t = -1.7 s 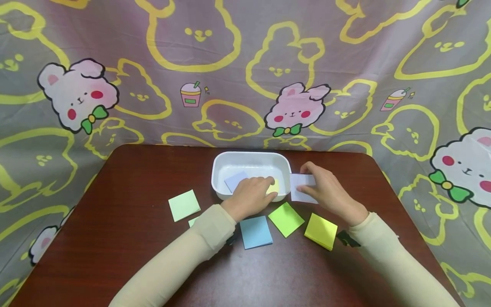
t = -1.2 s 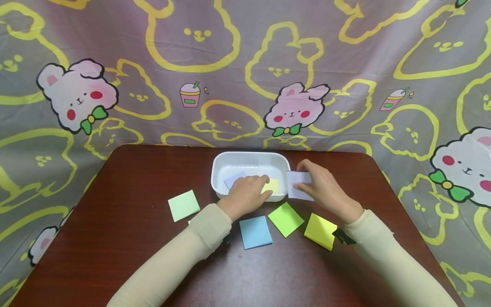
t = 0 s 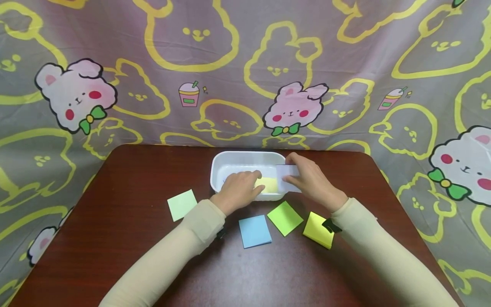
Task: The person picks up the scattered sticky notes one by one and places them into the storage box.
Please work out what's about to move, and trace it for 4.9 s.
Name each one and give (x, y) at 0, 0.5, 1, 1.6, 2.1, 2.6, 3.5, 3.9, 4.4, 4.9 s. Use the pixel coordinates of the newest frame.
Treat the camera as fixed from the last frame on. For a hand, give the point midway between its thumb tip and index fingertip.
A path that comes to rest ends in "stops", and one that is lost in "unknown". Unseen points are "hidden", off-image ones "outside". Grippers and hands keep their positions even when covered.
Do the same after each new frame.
pale lavender sticky note pad: (288, 178) (281, 175) (277, 175) (273, 176) (270, 176) (268, 176) (261, 178) stops
left hand: (262, 183) (257, 181) (253, 179) (249, 178) (246, 178) (245, 176) (242, 174) stops
right hand: (284, 173) (277, 170) (273, 170) (268, 170) (265, 170) (263, 170) (255, 171) (252, 174) stops

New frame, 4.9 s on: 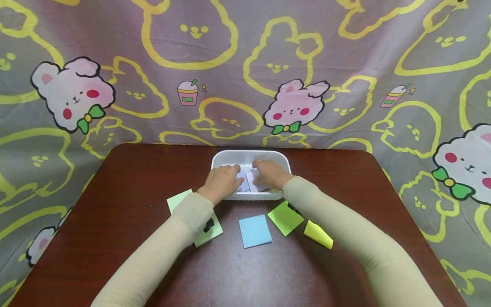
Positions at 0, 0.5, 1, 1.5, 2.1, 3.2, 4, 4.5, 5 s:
left hand: (241, 175) (242, 175) (241, 175) (241, 172) (237, 173) (226, 175) (222, 178) (218, 181) (213, 182)
right hand: (253, 174) (252, 174) (250, 170) (244, 169) (245, 172) (240, 183) (235, 188) (232, 192) (229, 196)

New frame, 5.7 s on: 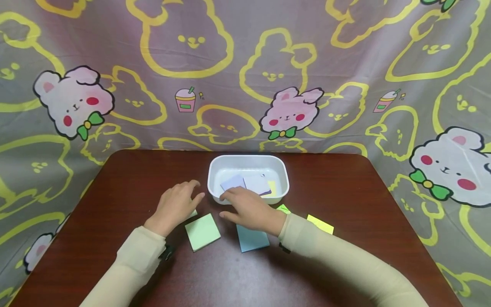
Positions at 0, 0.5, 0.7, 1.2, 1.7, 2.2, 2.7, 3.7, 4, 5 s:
left hand: (200, 191) (193, 194) (191, 196) (186, 199) (181, 204) (183, 208) (181, 206) (176, 198) stops
right hand: (220, 209) (216, 216) (215, 220) (209, 229) stops

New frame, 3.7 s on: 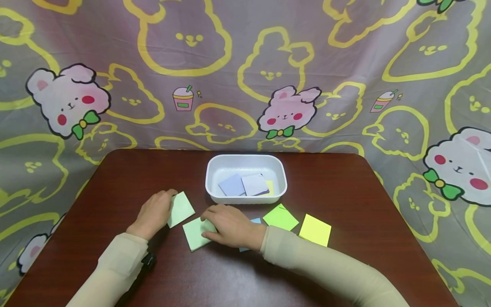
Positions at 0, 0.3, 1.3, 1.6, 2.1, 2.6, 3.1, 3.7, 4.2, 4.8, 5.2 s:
pale green sticky note pad: (179, 209) (179, 209) (178, 209) (177, 208) (179, 206) (179, 206) (180, 203) (180, 198) (181, 193) (185, 187) (189, 185)
left hand: (173, 198) (172, 197) (171, 196) (171, 194) (171, 192) (172, 191) (172, 189) (172, 184) (172, 179) (177, 172) (182, 170)
right hand: (202, 228) (202, 228) (204, 226) (203, 226) (203, 226) (202, 224) (201, 222) (203, 220) (205, 217) (206, 208) (209, 204)

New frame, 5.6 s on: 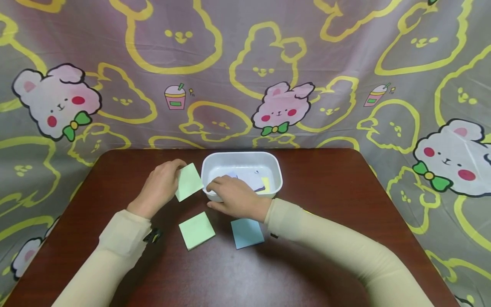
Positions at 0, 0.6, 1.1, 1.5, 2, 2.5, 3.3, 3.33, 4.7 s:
pale green sticky note pad: (188, 182) (193, 177) (197, 174) (202, 173) (206, 172) (213, 172) (221, 175) (221, 175) (224, 181)
left hand: (181, 168) (186, 163) (191, 160) (196, 159) (203, 158) (209, 158) (218, 163) (218, 163) (224, 171)
right hand: (207, 198) (211, 193) (216, 190) (218, 188) (221, 184) (226, 182) (230, 182) stops

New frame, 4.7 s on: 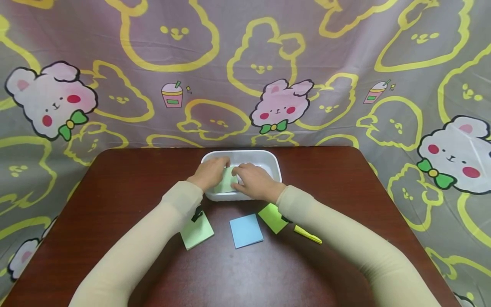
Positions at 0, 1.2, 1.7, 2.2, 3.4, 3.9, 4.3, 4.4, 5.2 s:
left hand: (222, 169) (226, 170) (228, 169) (229, 164) (223, 174) (222, 182) (223, 186) (223, 188) (227, 196)
right hand: (232, 180) (232, 180) (233, 180) (235, 179) (240, 186) (243, 192) (246, 198) (247, 200) (252, 208)

